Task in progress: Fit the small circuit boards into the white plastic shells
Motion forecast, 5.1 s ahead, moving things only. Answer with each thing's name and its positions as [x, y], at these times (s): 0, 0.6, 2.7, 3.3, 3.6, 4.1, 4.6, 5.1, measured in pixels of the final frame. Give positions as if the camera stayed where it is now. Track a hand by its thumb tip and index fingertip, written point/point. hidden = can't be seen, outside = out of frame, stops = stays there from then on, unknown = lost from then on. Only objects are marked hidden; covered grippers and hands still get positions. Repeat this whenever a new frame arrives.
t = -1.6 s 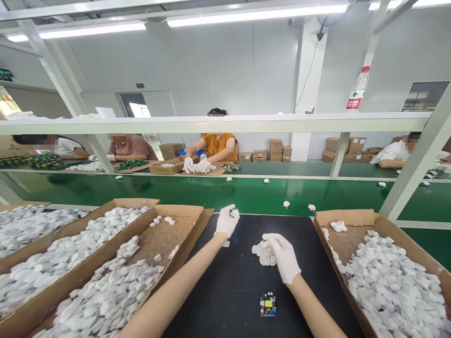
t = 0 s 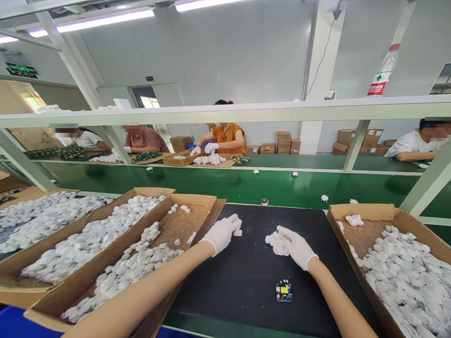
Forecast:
handful of white shell pieces: hidden [286, 240] [250, 240] [256, 246] [257, 249] [255, 252] stops
right hand: [280, 241]/[276, 230] [283, 237]/[283, 237] [247, 238]/[249, 237] [254, 233]/[254, 245] [252, 236]/[252, 247] [249, 239]/[253, 250] [248, 240]/[249, 249] [248, 241]/[247, 247]

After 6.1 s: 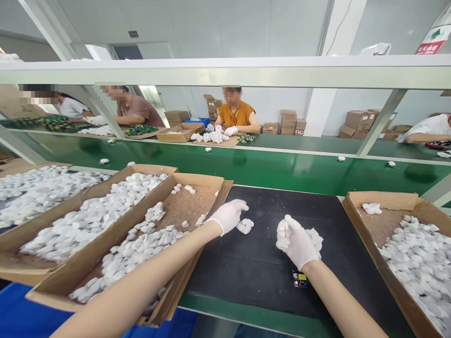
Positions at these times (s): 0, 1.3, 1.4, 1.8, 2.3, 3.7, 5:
small circuit board with yellow transformer: [301, 279] [284, 279] [274, 276] [252, 252] [249, 243] [251, 253] [250, 262]
handful of white shell pieces: [283, 235] [282, 228] [282, 230] [264, 244] [259, 245] [256, 256] [255, 261]
left hand: [250, 213]/[253, 209] [279, 290]/[287, 272] [266, 282]/[276, 267] [247, 260]/[251, 246] [251, 252]/[251, 237] [257, 265]/[262, 241] [257, 276]/[263, 250]
right hand: [283, 217]/[286, 228] [279, 220]/[276, 207] [277, 222]/[275, 213] [265, 241]/[253, 232] [257, 247]/[254, 244] [255, 241]/[254, 258] [250, 248]/[249, 258]

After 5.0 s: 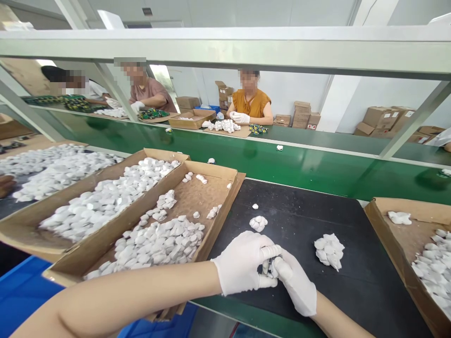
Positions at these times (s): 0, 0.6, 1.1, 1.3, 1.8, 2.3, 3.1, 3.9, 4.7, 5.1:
handful of white shell pieces: [274, 268] [274, 261] [272, 263] [274, 267] [272, 264] [272, 261] [268, 259] [266, 267] [267, 267] [272, 261]
left hand: [275, 283]/[281, 255] [274, 276]/[282, 250] [275, 285]/[277, 254] [275, 293]/[276, 257] [274, 278]/[282, 259] [274, 289]/[287, 253] [276, 280]/[283, 253] [278, 263]/[282, 264] [276, 250]/[277, 260] [276, 273]/[279, 254]
right hand: [271, 255]/[267, 263] [266, 253]/[267, 262] [265, 268]/[267, 273] [263, 270]/[268, 274] [269, 261]/[269, 276] [270, 272]/[265, 265] [267, 259]/[259, 263] [266, 267]/[260, 267] [269, 262]/[254, 277] [278, 255]/[268, 265]

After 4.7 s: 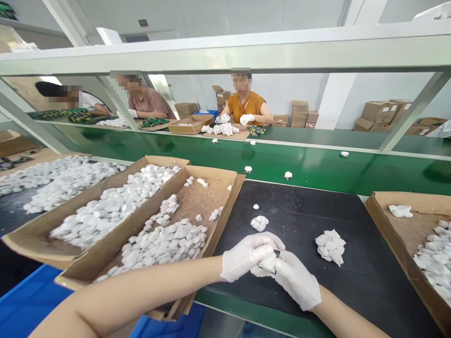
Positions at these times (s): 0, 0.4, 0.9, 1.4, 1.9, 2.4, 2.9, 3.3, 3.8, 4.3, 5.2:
handful of white shell pieces: [268, 263] [273, 258] [274, 258] [273, 255] [271, 252] [271, 256] [270, 253] [270, 255] [269, 254] [268, 257] [270, 252]
left hand: [275, 246]/[278, 257] [277, 269]/[279, 251] [277, 268]/[280, 256] [275, 256]/[283, 241] [274, 264]/[284, 245] [278, 280]/[283, 251] [276, 276]/[280, 247] [277, 280]/[285, 245] [275, 268]/[285, 245] [273, 275]/[286, 244] [279, 266]/[288, 237]
right hand: [268, 258]/[256, 274] [278, 251]/[268, 262] [274, 246]/[269, 261] [273, 246]/[274, 260] [274, 243]/[265, 254] [271, 248]/[272, 262] [269, 248]/[271, 263] [263, 254]/[269, 264] [261, 259]/[265, 258] [266, 254]/[266, 261] [271, 245]/[272, 254]

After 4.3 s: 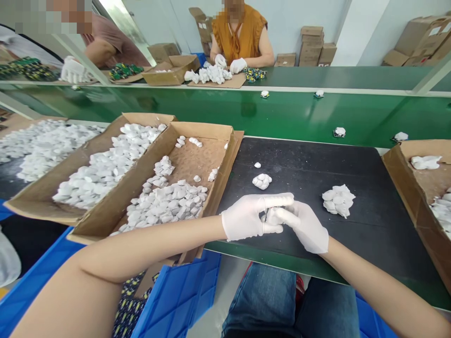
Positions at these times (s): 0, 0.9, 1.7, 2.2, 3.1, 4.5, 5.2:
small circuit board with yellow transformer: [272, 216] [275, 211] [319, 131] outside stops
handful of white shell pieces: [274, 216] [275, 210] [319, 130] outside stops
left hand: [279, 229]/[294, 200] [286, 221]/[296, 194] [268, 185]/[267, 188] [272, 187]/[278, 183] [274, 182]/[273, 178] stops
right hand: [272, 211]/[272, 217] [277, 202]/[278, 211] [318, 126]/[319, 126] [286, 178]/[284, 170] [345, 196]/[334, 189] [355, 194]/[350, 192] [343, 174]/[340, 171]

